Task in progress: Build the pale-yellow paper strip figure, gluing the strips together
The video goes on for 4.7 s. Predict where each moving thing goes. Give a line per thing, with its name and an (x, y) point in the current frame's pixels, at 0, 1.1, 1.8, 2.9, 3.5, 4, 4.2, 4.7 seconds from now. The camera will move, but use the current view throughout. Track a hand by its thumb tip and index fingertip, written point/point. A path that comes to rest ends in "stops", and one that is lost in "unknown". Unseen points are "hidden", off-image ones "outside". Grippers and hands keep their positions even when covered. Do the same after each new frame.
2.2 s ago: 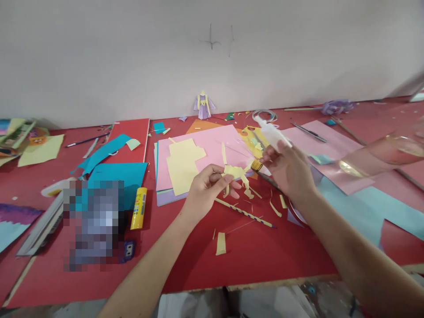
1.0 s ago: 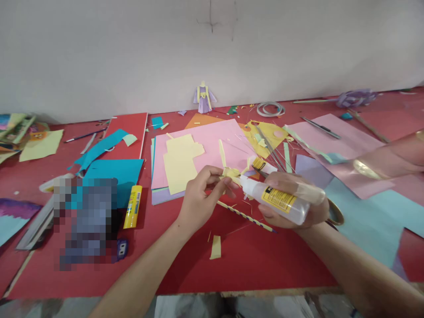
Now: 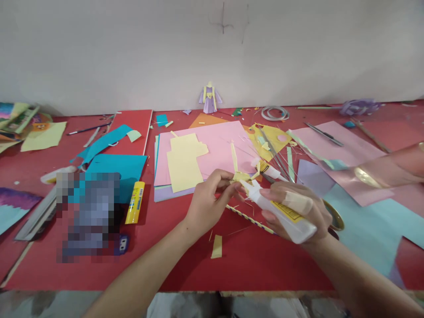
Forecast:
white glue bottle with yellow label: (286, 216) (282, 199) (83, 218) (303, 190) (287, 208) (280, 206) (274, 210) (273, 205)
pale-yellow paper strip figure: (242, 178) (234, 171) (234, 176) (230, 171) (235, 173) (236, 175) (235, 175) (233, 173)
left hand: (240, 184)/(234, 184) (233, 175)/(225, 176) (234, 177)/(224, 176) (229, 173)/(221, 173) (233, 177)/(225, 177) (236, 179)/(229, 179) (236, 179)/(227, 179) (234, 176)/(225, 174)
right hand: (264, 199)/(266, 187) (254, 189)/(260, 185) (90, 240)/(77, 226) (276, 187)/(275, 168) (258, 206)/(262, 190) (259, 197)/(263, 183) (253, 199)/(260, 185) (250, 196)/(255, 184)

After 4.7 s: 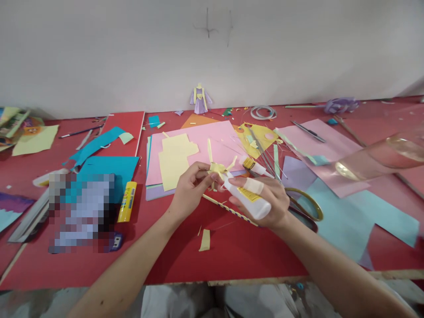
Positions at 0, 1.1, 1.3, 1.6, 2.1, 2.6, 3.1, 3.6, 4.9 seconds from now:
white glue bottle with yellow label: (249, 197) (270, 192) (262, 183) (252, 172) (238, 174) (239, 172) (238, 171) (236, 179) (225, 198)
pale-yellow paper strip figure: (218, 170) (219, 169) (219, 169) (222, 172) (217, 176) (189, 163) (201, 173) (207, 177) (206, 176)
left hand: (218, 172)/(211, 172) (216, 171)/(210, 173) (216, 173)/(210, 173) (221, 179)/(217, 178) (221, 180)/(218, 185) (193, 163)/(188, 170) (201, 172)/(195, 180) (210, 178)/(207, 186) (205, 181)/(205, 180)
right hand: (232, 190)/(232, 179) (243, 189)/(251, 171) unknown

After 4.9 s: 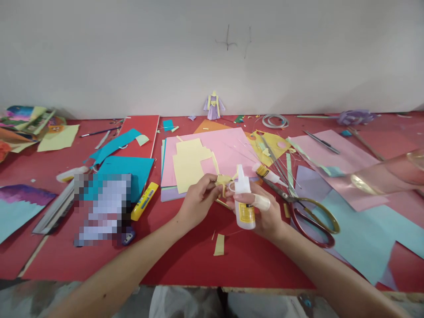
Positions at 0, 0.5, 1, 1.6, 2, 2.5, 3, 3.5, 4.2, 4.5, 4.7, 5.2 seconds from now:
white glue bottle with yellow label: (244, 204) (259, 181) (253, 177) (249, 180) (248, 179) (247, 179) (247, 179) (246, 180) (251, 184) (252, 184) (264, 173) (252, 178)
pale-yellow paper strip figure: (224, 181) (223, 179) (227, 182) (223, 183) (222, 184) (221, 184) (219, 183) (217, 182) (215, 181) (216, 182) (221, 187) (221, 183)
left hand: (222, 186)/(221, 186) (221, 184)/(220, 180) (225, 192)/(233, 191) (225, 195)/(230, 192) (221, 194)/(226, 193) (220, 194)/(224, 195) (219, 192)/(223, 192) (218, 192)/(220, 193) (216, 190)/(219, 193) (217, 191)/(220, 195) (220, 194)/(223, 198) (220, 191)/(225, 192)
right hand: (231, 206)/(232, 199) (272, 169)/(245, 175) (267, 161)/(249, 175) (256, 166)/(245, 179) (253, 166)/(244, 179) (251, 167)/(253, 189) (251, 168)/(237, 175) (251, 170)/(237, 175) (254, 178)/(245, 177) (256, 177)/(246, 178) (265, 168)/(261, 170) (257, 169)/(249, 175)

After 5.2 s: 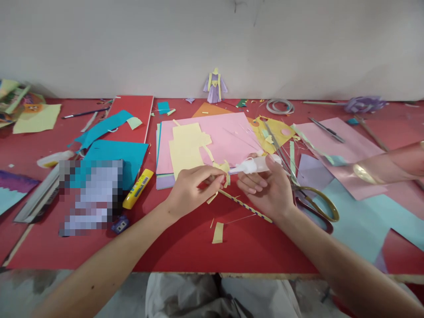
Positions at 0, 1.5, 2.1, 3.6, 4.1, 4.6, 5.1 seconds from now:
white glue bottle with yellow label: (257, 165) (258, 173) (255, 187) (257, 172) (264, 161) (257, 165) (259, 167)
pale-yellow paper strip figure: (222, 170) (214, 169) (212, 170) (221, 169) (220, 169) (224, 175) (228, 176)
left hand: (222, 179)/(227, 179) (216, 176)/(220, 177) (211, 174)/(214, 180) (219, 177)/(222, 179) (217, 176)/(222, 181) (226, 182)/(223, 190) (225, 183)/(232, 180)
right hand: (264, 155)/(254, 161) (252, 178)/(247, 171) (240, 191)/(239, 180) (258, 170)/(249, 168) (260, 162)/(260, 155) (234, 180)/(249, 153) (237, 179)/(250, 159)

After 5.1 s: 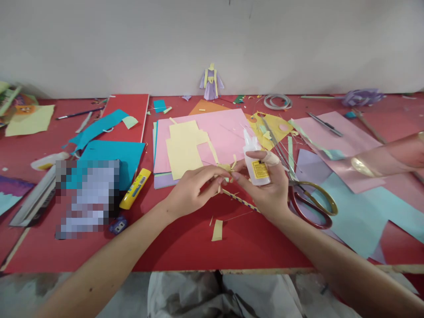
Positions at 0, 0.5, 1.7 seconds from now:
white glue bottle with yellow label: (256, 163) (256, 166) (265, 166)
left hand: (222, 181)/(230, 177) (223, 177)/(228, 169) (222, 181)/(224, 179)
right hand: (235, 176)/(247, 155) (235, 177)/(246, 159) (241, 177)/(253, 163)

